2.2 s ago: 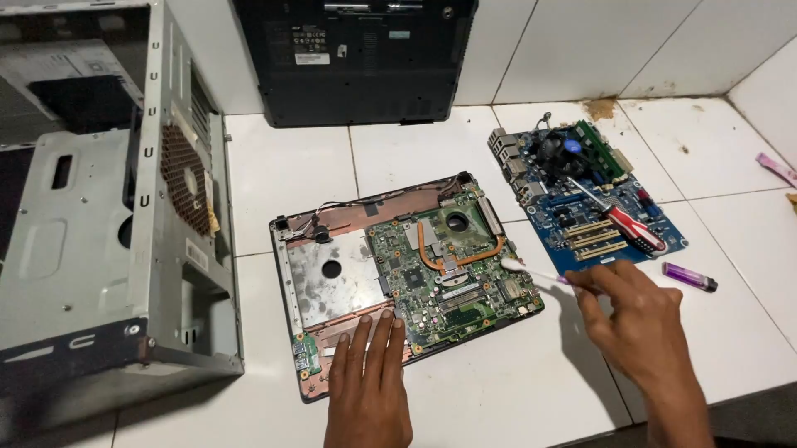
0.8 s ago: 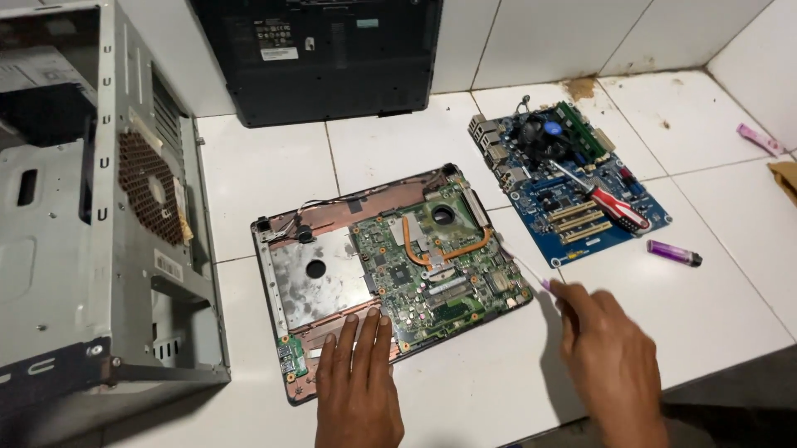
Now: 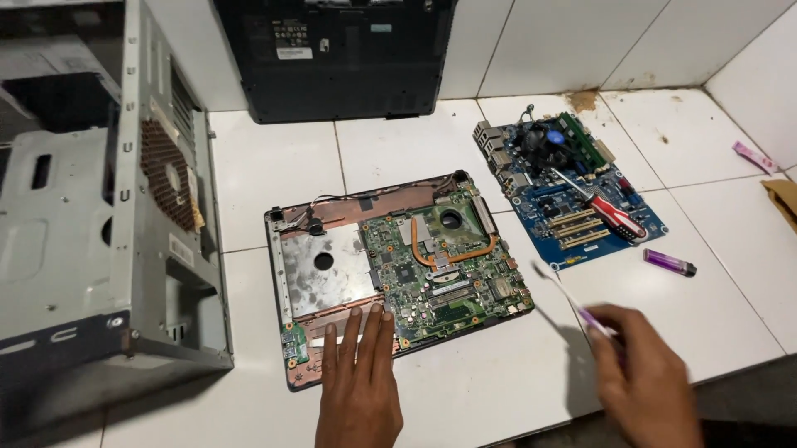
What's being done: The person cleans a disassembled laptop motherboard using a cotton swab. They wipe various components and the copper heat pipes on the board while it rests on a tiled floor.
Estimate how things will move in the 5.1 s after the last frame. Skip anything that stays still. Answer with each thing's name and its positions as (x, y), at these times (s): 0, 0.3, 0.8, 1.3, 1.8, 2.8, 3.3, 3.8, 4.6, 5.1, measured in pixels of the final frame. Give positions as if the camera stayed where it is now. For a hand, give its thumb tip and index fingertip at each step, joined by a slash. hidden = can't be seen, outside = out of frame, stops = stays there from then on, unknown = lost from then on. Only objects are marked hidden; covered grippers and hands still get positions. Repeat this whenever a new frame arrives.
white and purple toothbrush: (585, 316) (515, 256) (496, 341) (470, 336) (515, 330) (409, 352) (404, 347) (381, 377) (347, 375) (414, 300)
open laptop chassis with green motherboard: (396, 275) (396, 274) (419, 250) (399, 246) (393, 238) stops
left hand: (384, 359)/(388, 315) (400, 371)/(401, 352) (380, 327)/(369, 296) (387, 348)/(374, 305) (363, 354)/(335, 304) (357, 360)/(336, 305) (358, 358)/(316, 297) (352, 364)/(314, 301) (339, 372)/(317, 300) (361, 357)/(320, 298)
right hand: (598, 338)/(591, 312) (521, 269)/(513, 256) (506, 345)/(505, 331) (495, 359)/(473, 317) (556, 346)/(523, 318) (425, 356)/(428, 349) (426, 355)/(420, 346) (415, 421)/(372, 376) (378, 410)/(352, 367) (476, 313)/(414, 298)

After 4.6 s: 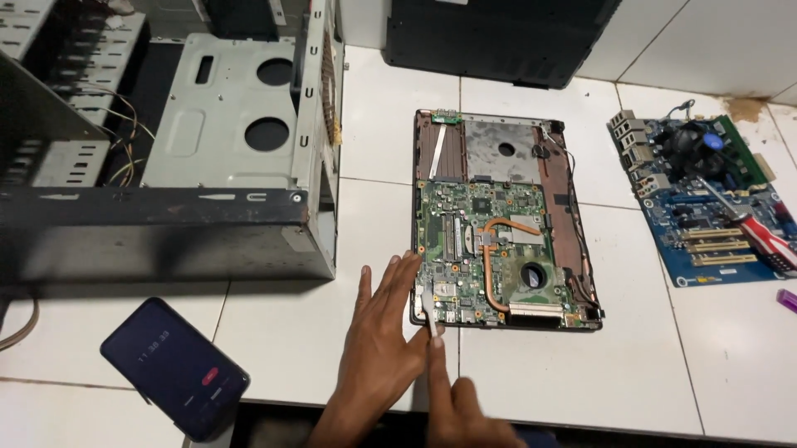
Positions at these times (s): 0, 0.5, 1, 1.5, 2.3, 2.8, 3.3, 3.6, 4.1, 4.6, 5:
white and purple toothbrush: (436, 339) (507, 288) (469, 345) (471, 317) (491, 334) (587, 346) (591, 342) (617, 341) (627, 316) (589, 307) (553, 267)
left hand: (418, 331)/(419, 259) (442, 324)/(422, 258) (445, 323)/(435, 268) stops
right hand: (460, 381)/(441, 333) (570, 322)/(510, 286) (488, 381)/(482, 342) (528, 406)/(476, 322) (513, 383)/(500, 336) (630, 382)/(606, 343) (623, 374)/(606, 339) (649, 383)/(636, 334) (652, 352)/(649, 317) (623, 334)/(603, 308) (578, 282)/(568, 269)

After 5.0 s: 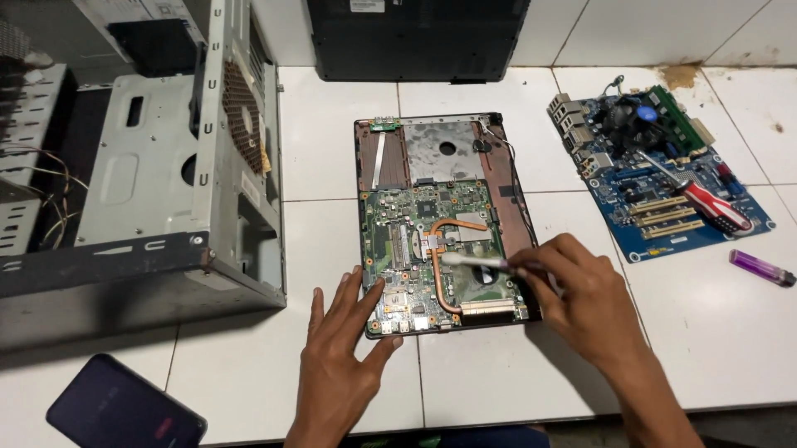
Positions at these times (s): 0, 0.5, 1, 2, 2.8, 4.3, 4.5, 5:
white and purple toothbrush: (498, 264) (503, 292) (479, 314) (593, 367) (550, 290) (517, 247) (510, 245) (501, 242)
open laptop chassis with green motherboard: (445, 223) (445, 223) (445, 223) (475, 241) stops
left hand: (399, 337)/(380, 280) (398, 336)/(379, 281) (403, 338)/(386, 283) (508, 380)/(496, 333) (451, 334)/(454, 295) (452, 332)/(454, 295) (452, 333)/(454, 296) (428, 314)/(421, 275)
right hand: (524, 276)/(512, 265) (524, 293)/(510, 292) (539, 364)/(494, 317) (635, 406)/(609, 378) (577, 282)/(568, 271) (544, 233)/(543, 228) (537, 227)/(533, 227) (531, 229)/(525, 223)

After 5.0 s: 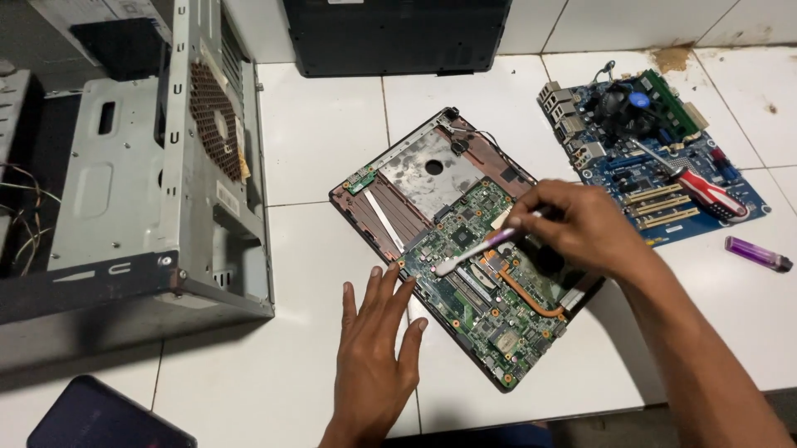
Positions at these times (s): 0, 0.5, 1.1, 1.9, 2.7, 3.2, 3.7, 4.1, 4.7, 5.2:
white and purple toothbrush: (494, 241) (481, 246) (490, 242) (501, 297) (534, 365) (573, 324) (561, 347) (503, 362) (491, 355) (448, 305)
open laptop chassis with green motherboard: (470, 243) (470, 243) (470, 243) (470, 243) (468, 250) (439, 266) (437, 253) stops
left hand: (420, 320)/(412, 280) (424, 323)/(414, 282) (422, 320)/(414, 283) (425, 325)/(413, 281) (396, 308)/(400, 272) (448, 350)/(425, 353) (454, 336)/(439, 308) (457, 334)/(430, 288) (456, 344)/(423, 286) (445, 335)/(418, 278)
right hand: (524, 227)/(518, 221) (507, 235)/(501, 233) (516, 231)/(512, 235) (522, 327)/(512, 308) (507, 384)/(530, 357) (590, 374)/(580, 329) (580, 392)/(566, 350) (512, 409)/(504, 369) (509, 409)/(498, 358) (468, 348)/(454, 307)

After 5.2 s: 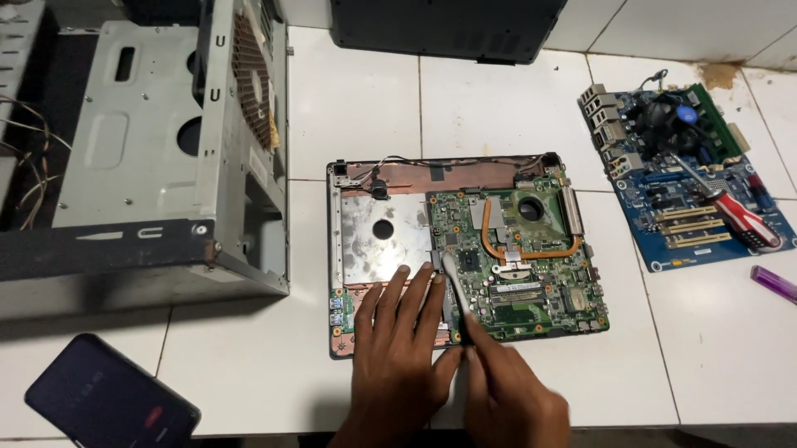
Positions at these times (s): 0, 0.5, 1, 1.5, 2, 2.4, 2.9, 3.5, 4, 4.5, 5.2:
white and purple toothbrush: (464, 309) (464, 283) (482, 235) (488, 209) (489, 218) (477, 255) (507, 338) (491, 381) (545, 356) (511, 346) (488, 356)
right hand: (479, 355)/(471, 312) (475, 325)/(468, 288) (491, 274)/(486, 241) (495, 237)/(488, 218) (498, 264)/(489, 223) (500, 297)/(488, 260) (527, 382)/(506, 339) (508, 435)/(498, 389) (541, 413)/(524, 376) (525, 398)/(493, 366) (535, 400)/(497, 363)

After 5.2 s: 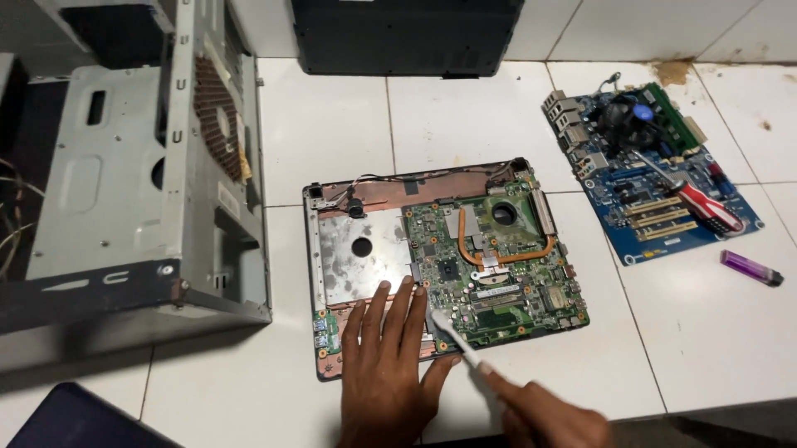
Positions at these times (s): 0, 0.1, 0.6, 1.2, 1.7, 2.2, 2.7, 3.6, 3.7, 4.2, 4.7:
white and purple toothbrush: (474, 360) (522, 331) (582, 287) (598, 325) (610, 345) (583, 301) (605, 294) (621, 346) (631, 346) (629, 355) (587, 346)
right hand: (523, 399)/(483, 366) (543, 374)/(518, 341) (609, 302)/(591, 286) (641, 336)/(615, 320) (637, 362)/(627, 344) (623, 321)/(611, 300) (645, 315)/(632, 291) (674, 376)/(642, 349) (672, 373)/(650, 347) (652, 378)/(641, 355) (623, 371)/(604, 348)

